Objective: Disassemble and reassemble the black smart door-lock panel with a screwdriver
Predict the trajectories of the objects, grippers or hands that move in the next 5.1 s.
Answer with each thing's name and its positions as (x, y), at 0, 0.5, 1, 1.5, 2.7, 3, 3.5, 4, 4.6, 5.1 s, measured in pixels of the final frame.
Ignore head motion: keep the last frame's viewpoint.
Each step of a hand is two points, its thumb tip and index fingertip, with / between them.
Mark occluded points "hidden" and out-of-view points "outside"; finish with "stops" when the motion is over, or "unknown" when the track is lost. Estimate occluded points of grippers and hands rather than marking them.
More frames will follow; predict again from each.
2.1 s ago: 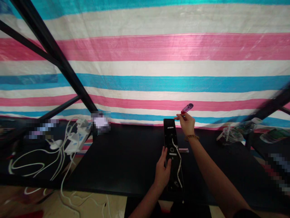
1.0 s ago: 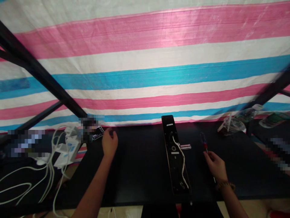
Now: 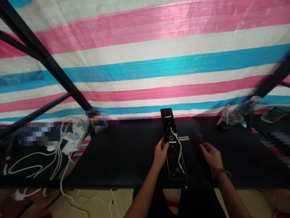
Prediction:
left hand: (168, 143)/(167, 137) (170, 145)/(166, 136) (169, 143)/(167, 136) (166, 140)/(168, 139) (167, 141)/(164, 135) stops
right hand: (200, 145)/(200, 146) (200, 145)/(200, 147) (200, 145)/(200, 146) (201, 144)/(200, 146) (198, 145)/(198, 145) (197, 145)/(197, 145) (179, 133)/(178, 129) (173, 129)/(171, 123) (175, 129)/(171, 127) (173, 130)/(169, 128)

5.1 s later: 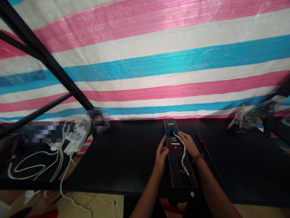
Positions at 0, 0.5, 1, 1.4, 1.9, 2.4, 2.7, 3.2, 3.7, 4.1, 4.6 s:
purple and red screwdriver: (204, 146) (204, 146) (204, 146) (204, 146) (205, 146) (192, 132) (183, 130) (169, 130) (170, 128) (172, 127) (173, 127)
black metal back plate: (177, 147) (176, 147) (176, 148) (176, 149) (176, 148) (177, 148) (176, 149) (175, 151) (176, 152) stops
left hand: (169, 148)/(166, 136) (169, 149)/(164, 137) (169, 146)/(165, 137) (169, 146)/(165, 138) (171, 148)/(165, 136) (171, 146)/(166, 136) (171, 147)/(166, 137) (169, 146)/(165, 137) (168, 140)/(170, 138) stops
right hand: (177, 133)/(174, 131) (177, 134)/(176, 128) (179, 134)/(177, 127) (183, 135)/(180, 128) (206, 152)/(208, 154) (181, 135)/(177, 137) (176, 133)/(172, 134) (166, 135)/(163, 137) (167, 134)/(163, 134) (168, 133)/(162, 133) (169, 132)/(164, 131)

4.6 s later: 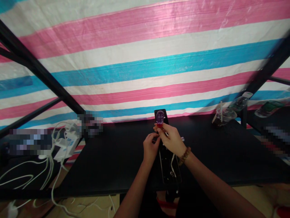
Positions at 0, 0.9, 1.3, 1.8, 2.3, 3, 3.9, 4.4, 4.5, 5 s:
purple and red screwdriver: (160, 124) (157, 125) (156, 124) (159, 123) (181, 122) (185, 129) (202, 119) (177, 96) (175, 97) (170, 96)
left hand: (160, 138)/(161, 136) (159, 138)/(160, 137) (159, 138)/(159, 136) (159, 137)/(160, 136) (159, 138)/(160, 137) (153, 149)/(156, 148) (164, 146)/(157, 136) stops
right hand: (157, 129)/(153, 128) (156, 129)/(151, 131) (157, 130)/(154, 132) (159, 129)/(153, 128) (173, 127)/(170, 125) (178, 132)/(175, 131) (192, 122)/(192, 122) (171, 98)/(169, 101) (170, 99)/(168, 102) (167, 99)/(164, 101)

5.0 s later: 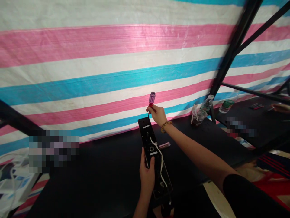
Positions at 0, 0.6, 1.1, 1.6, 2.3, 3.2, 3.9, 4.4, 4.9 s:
purple and red screwdriver: (151, 105) (156, 118) (153, 110) (145, 103) (148, 102) stops
right hand: (148, 108)/(146, 110) (151, 119)/(146, 119) (150, 113)/(147, 114) (145, 108)/(143, 108) (147, 108)/(145, 109) (146, 108)/(143, 109) (147, 110)/(145, 111) (148, 109)/(147, 111) (145, 109)/(145, 111)

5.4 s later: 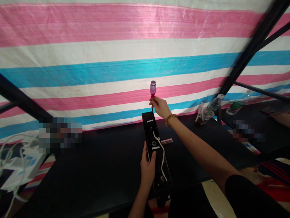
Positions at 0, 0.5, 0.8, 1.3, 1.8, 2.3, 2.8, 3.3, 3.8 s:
purple and red screwdriver: (153, 96) (153, 95) (153, 96) (154, 97) (153, 98) (156, 98) (154, 97) (157, 97) (165, 96)
left hand: (155, 150)/(145, 142) (155, 150)/(145, 142) (148, 144)/(144, 137) (153, 114)/(152, 111) unknown
right hand: (151, 101)/(149, 102) (149, 100)/(150, 101) (150, 99)/(152, 101) (151, 101)/(153, 101) (151, 102)/(151, 104) (152, 102)/(151, 103) (153, 102)/(150, 103) (154, 102)/(151, 102) (160, 99)/(157, 100)

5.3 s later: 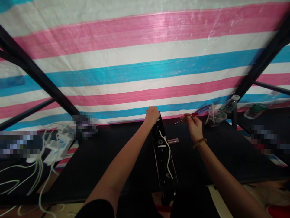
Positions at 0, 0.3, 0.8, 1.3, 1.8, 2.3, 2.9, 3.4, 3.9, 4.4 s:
purple and red screwdriver: (194, 115) (202, 125) (199, 138) (190, 137) (181, 135) stops
black metal back plate: (162, 146) (162, 146) (162, 146) (162, 146) (162, 145) (169, 135) (214, 158) (207, 151) (203, 149) (203, 149)
small brass-colored mechanism cover: hidden hidden hidden hidden hidden hidden (161, 143) (162, 144) (146, 164) (149, 165)
left hand: (158, 112)/(157, 111) (143, 116)/(145, 116) (134, 149)/(133, 150) (134, 161)/(133, 158) (157, 167)/(157, 157) (159, 167)/(156, 156) (158, 163)/(155, 153) (160, 142)/(160, 139) (145, 162)/(144, 158) (144, 155)/(144, 152)
right hand: (187, 116)/(185, 115) (195, 125)/(192, 124) (196, 139)/(195, 143) (184, 137)/(185, 134) (158, 127)/(155, 127) (170, 135)/(165, 134) (210, 131)/(205, 129) (198, 129)/(195, 128) (162, 144)/(160, 139) (183, 148)/(181, 146)

